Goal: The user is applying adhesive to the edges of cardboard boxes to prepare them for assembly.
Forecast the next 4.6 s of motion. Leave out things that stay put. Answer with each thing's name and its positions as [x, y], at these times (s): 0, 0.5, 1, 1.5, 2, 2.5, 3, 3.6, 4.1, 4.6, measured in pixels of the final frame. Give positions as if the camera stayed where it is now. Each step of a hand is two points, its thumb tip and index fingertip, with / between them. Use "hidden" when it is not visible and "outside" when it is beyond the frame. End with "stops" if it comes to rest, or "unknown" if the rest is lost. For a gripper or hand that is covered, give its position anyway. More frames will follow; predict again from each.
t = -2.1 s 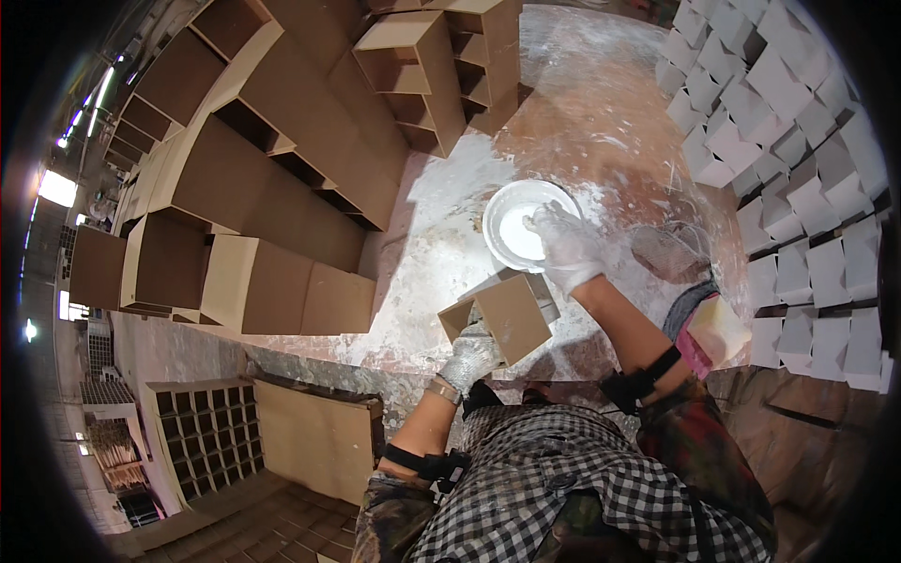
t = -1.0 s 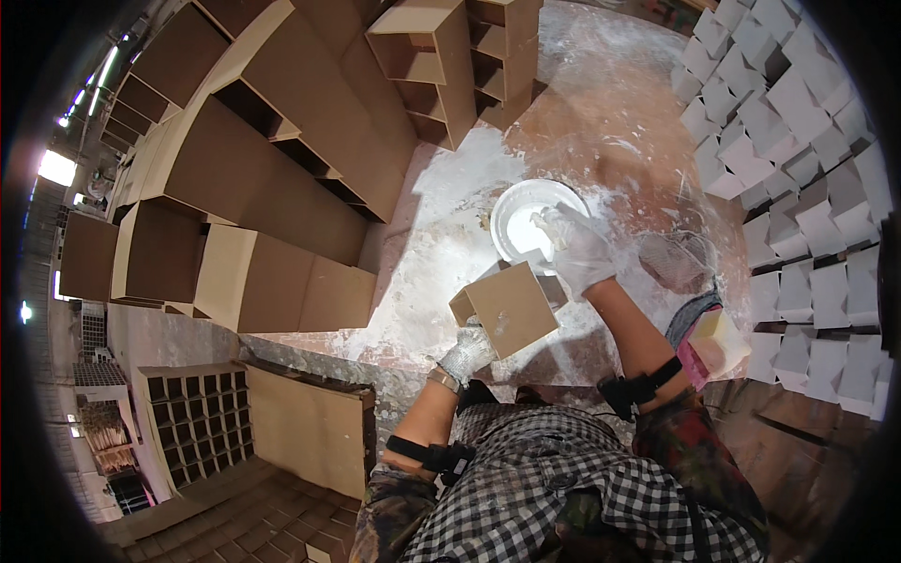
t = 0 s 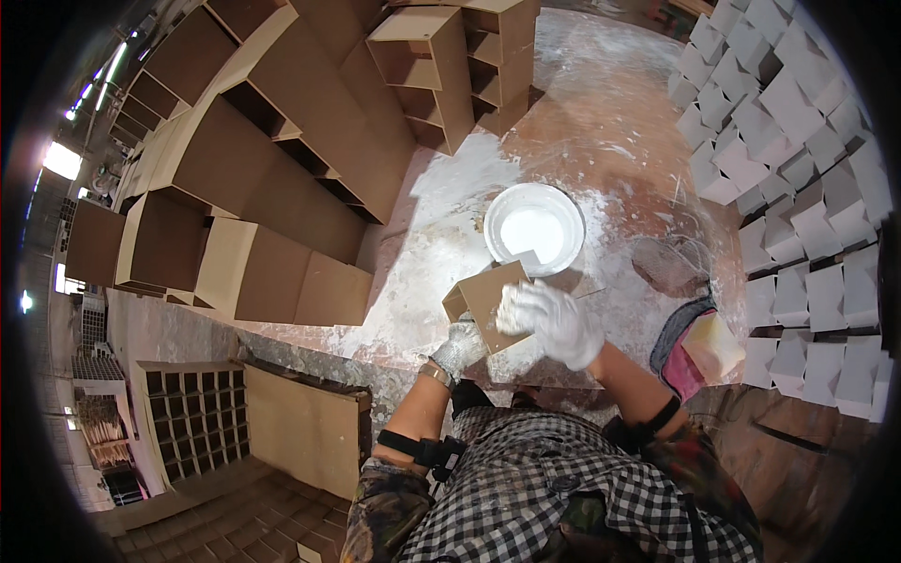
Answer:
white-soaked sponge: [511, 310] [507, 296] [510, 284] [504, 284] [486, 274] [475, 273] [472, 294] [543, 298] [545, 354] [497, 274]
right hand: [530, 319]/[509, 312] [531, 315]/[503, 307] [531, 310]/[511, 299] [521, 301]/[500, 286] [503, 288]/[487, 275] [489, 297]/[472, 280] [487, 309]/[469, 294] [557, 317]/[535, 296] [567, 363]/[546, 347] [519, 296]/[488, 272]

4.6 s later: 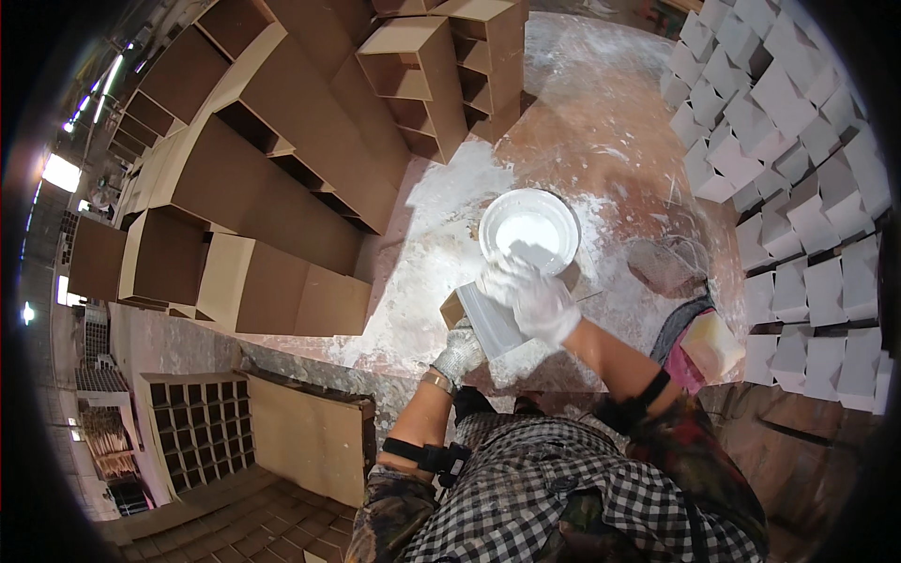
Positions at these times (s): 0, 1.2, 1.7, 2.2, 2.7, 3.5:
white-soaked sponge: [494, 281] [507, 293] [549, 360] [497, 286] [522, 357] [523, 306]
right hand: [516, 303]/[485, 280] [533, 311]/[503, 294] [564, 373]/[535, 359] [503, 295]/[485, 277] [537, 352]/[517, 343] [541, 325]/[520, 315]

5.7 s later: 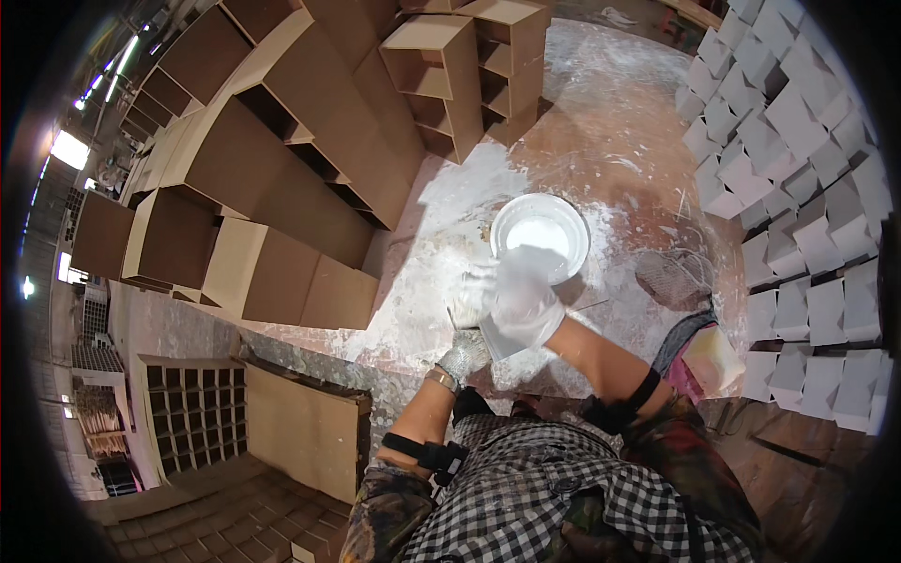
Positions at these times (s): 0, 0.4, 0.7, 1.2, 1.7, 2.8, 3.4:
small brown cardboard box: [500, 321] [498, 313] [506, 311] [502, 303] [496, 313] [495, 305] [503, 299]
white-soaked sponge: [473, 297] [530, 320] [524, 292] [586, 354] [522, 310] [508, 316] [502, 332]
left hand: [503, 341]/[508, 330] [502, 334]/[505, 322] [505, 336]/[506, 316] [499, 332]/[504, 313] [497, 324]/[496, 303] [499, 313]/[495, 297] [500, 307]/[497, 292]
right hand: [492, 303]/[469, 288] [545, 336]/[524, 318] [547, 295]/[527, 283] [595, 371]/[585, 354] [541, 327]/[526, 303] [526, 321]/[517, 293] [513, 338]/[500, 311]

